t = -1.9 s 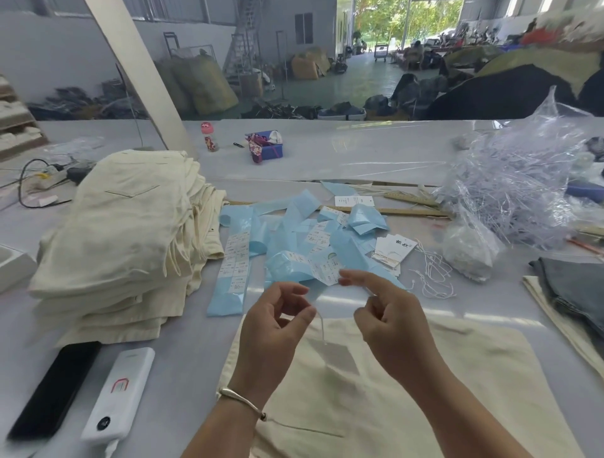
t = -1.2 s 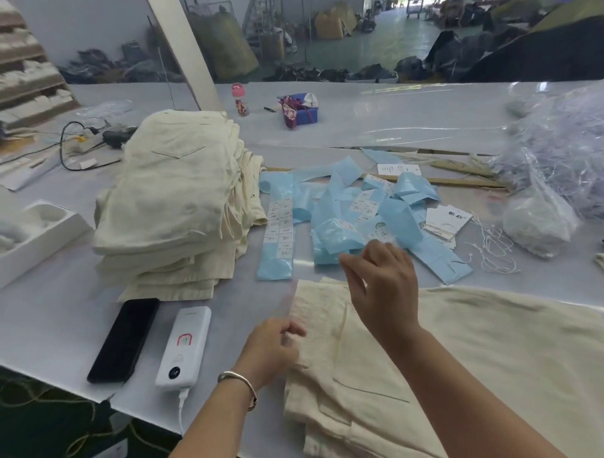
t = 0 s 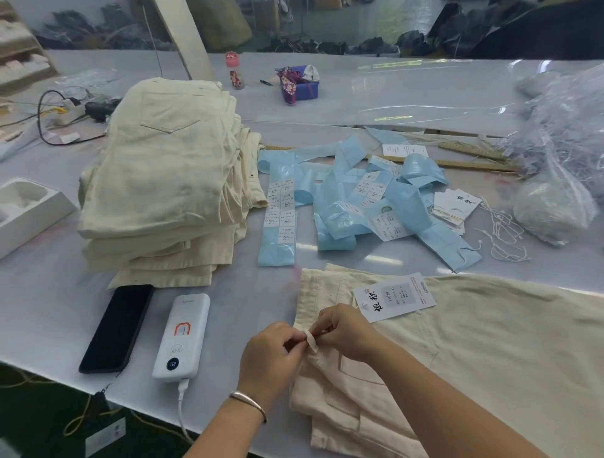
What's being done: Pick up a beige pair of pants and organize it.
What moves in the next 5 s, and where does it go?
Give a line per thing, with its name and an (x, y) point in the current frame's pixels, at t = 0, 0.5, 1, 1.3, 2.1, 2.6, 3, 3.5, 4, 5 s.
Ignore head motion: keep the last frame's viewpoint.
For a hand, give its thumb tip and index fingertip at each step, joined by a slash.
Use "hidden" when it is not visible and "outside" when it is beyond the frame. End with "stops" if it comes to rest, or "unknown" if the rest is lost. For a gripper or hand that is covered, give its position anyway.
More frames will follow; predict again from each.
beige pants: (453, 364) (453, 364) (453, 364) (453, 364) (453, 364) (453, 364) (453, 364) (453, 364) (487, 392) outside
white hang tag: (394, 297) (371, 317) (390, 316) (395, 316) (346, 341) (341, 344) (347, 345) (359, 362) stops
white tag string: (311, 341) (333, 330) (336, 332) (334, 332) (333, 313) (330, 321) (329, 326) hidden hidden hidden
left hand: (307, 341)/(306, 340) (296, 320)/(296, 325) (326, 326)/(324, 315) (329, 316)/(330, 321) (330, 312)/(328, 320) (325, 318)/(324, 326) (329, 325)/(323, 323) (407, 297)/(393, 266) (456, 345)/(445, 334) unknown
right hand: (311, 339)/(303, 334) (382, 308)/(368, 292) (345, 332)/(344, 331) (348, 336)/(348, 336) (337, 312)/(335, 301) (338, 320)/(332, 308) (333, 323)/(338, 313) (422, 360)/(427, 355) (480, 413)/(512, 383) unknown

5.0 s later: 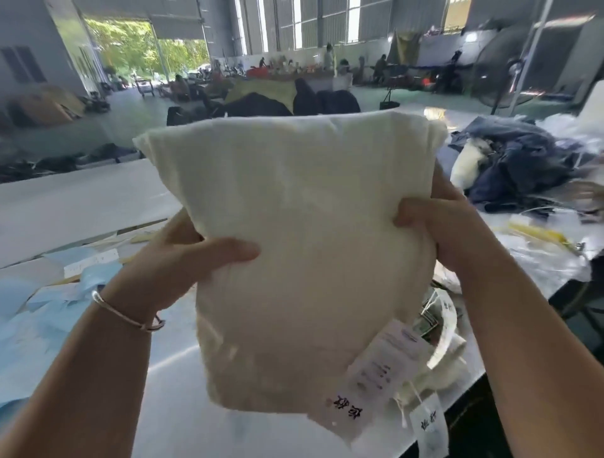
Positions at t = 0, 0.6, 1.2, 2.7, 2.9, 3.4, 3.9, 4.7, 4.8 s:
beige pants: (307, 255) (351, 279) (355, 270) (355, 270) (355, 270) (355, 270) (355, 270) hidden hidden
left hand: (246, 255)/(262, 220) (339, 318)/(323, 311) (226, 319)/(231, 314) outside outside outside outside outside outside
right hand: (401, 222)/(389, 156) (356, 300)/(373, 277) (289, 287)/(290, 292) outside unknown

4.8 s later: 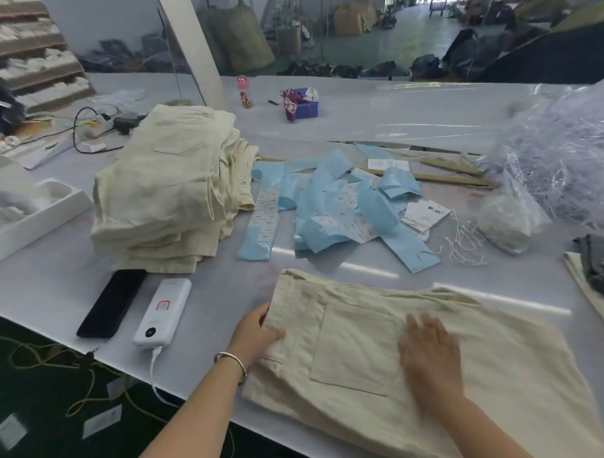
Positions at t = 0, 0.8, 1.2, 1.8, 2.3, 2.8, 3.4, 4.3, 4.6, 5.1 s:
beige pants: (411, 368) (407, 367) (409, 366) (412, 355) (417, 356) (410, 352) (374, 332) (378, 327) stops
left hand: (284, 333)/(285, 311) (267, 316)/(266, 317) (281, 316)/(274, 316) (305, 338)/(290, 325) (275, 331)/(283, 326) (284, 333)/(288, 320) (261, 285)/(259, 288) (264, 234)/(260, 221) (254, 220)/(260, 216) (250, 214)/(257, 212)
right hand: (403, 335)/(409, 308) (321, 321)/(314, 323) (313, 323)/(324, 314) (292, 323)/(300, 328) (301, 334)/(302, 333) (307, 332)/(308, 330) (284, 281)/(285, 279) (268, 224)/(271, 210) (260, 222)/(260, 208) (256, 216)/(256, 215)

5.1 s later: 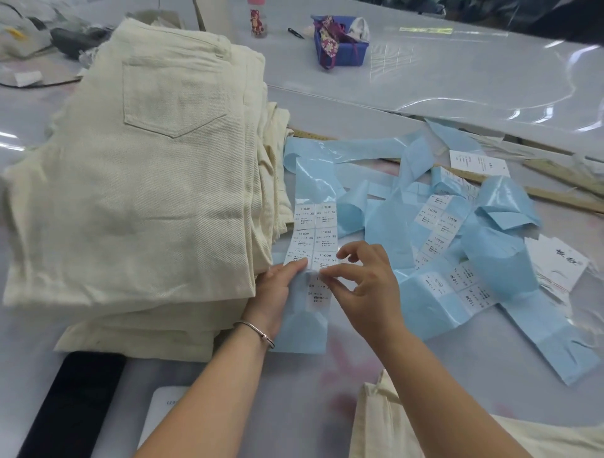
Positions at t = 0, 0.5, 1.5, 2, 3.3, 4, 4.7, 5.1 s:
white hang tag: (559, 262) (559, 262) (559, 262) (555, 262) outside outside outside outside
small white size sticker: (319, 291) (386, 303) outside (590, 338) outside outside outside outside
left hand: (306, 261)/(317, 256) (301, 256)/(289, 263) (591, 363)/outside (575, 343)/(598, 345) outside outside outside unknown
right hand: (323, 274)/(325, 273) (412, 311)/(412, 295) outside (561, 266)/(581, 250) outside outside outside outside

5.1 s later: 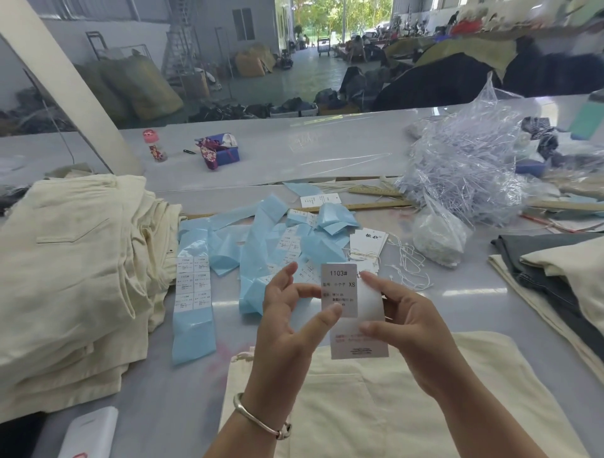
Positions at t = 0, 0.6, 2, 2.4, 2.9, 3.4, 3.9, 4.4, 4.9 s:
white hang tag: (361, 321) (346, 301) (367, 306) (369, 307) (349, 314) (329, 317) (333, 322) (330, 347) (307, 368)
small white size sticker: (339, 289) (341, 297) (367, 304) (371, 308) (349, 309) (329, 310) (334, 318) (327, 344) (299, 366)
white tag string: (381, 291) (381, 291) (381, 291) (381, 291) (381, 291) (374, 307) (380, 284) (329, 292) (305, 312)
left hand: (338, 313)/(329, 293) (350, 316)/(330, 301) (351, 322)/(357, 313) (370, 289)/(366, 288) (344, 281)/(334, 303) (324, 283)/(321, 304) (327, 295)/(327, 294) (325, 315)/(327, 288) (288, 317)/(306, 314)
right hand: (360, 330)/(359, 275) (342, 335)/(354, 266) (365, 275)/(371, 253) (364, 271)/(366, 266) (420, 292)/(420, 292) (371, 307)/(366, 299) (380, 281)/(382, 279) (332, 294)/(337, 285) (306, 314)/(312, 307)

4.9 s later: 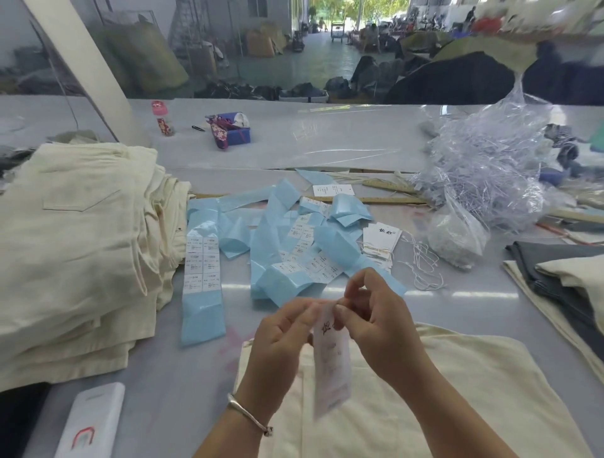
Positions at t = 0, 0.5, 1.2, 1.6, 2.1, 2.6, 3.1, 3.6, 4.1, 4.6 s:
white hang tag: (331, 361) (302, 395) (379, 375) (275, 375) (275, 375) (275, 375) (275, 375) (252, 396) (290, 401) (305, 383)
white tag string: (336, 304) (319, 392) (275, 379) (236, 400) (238, 403) (234, 413) (242, 418) outside (244, 453) (255, 448)
left hand: (322, 309)/(338, 306) (311, 346)/(309, 327) (268, 380)/(274, 374) outside/(248, 451) outside/(240, 457) (252, 456)/outside outside (212, 443)/(217, 451) (234, 431)/(229, 416) (243, 427)/(245, 434)
right hand: (336, 307)/(348, 300) (314, 357)/(331, 346) (284, 365)/(287, 372) (251, 442)/(247, 442) (256, 454)/(241, 455) outside outside (256, 404)/(248, 362) (289, 444)/(280, 434) (273, 440)/(273, 443)

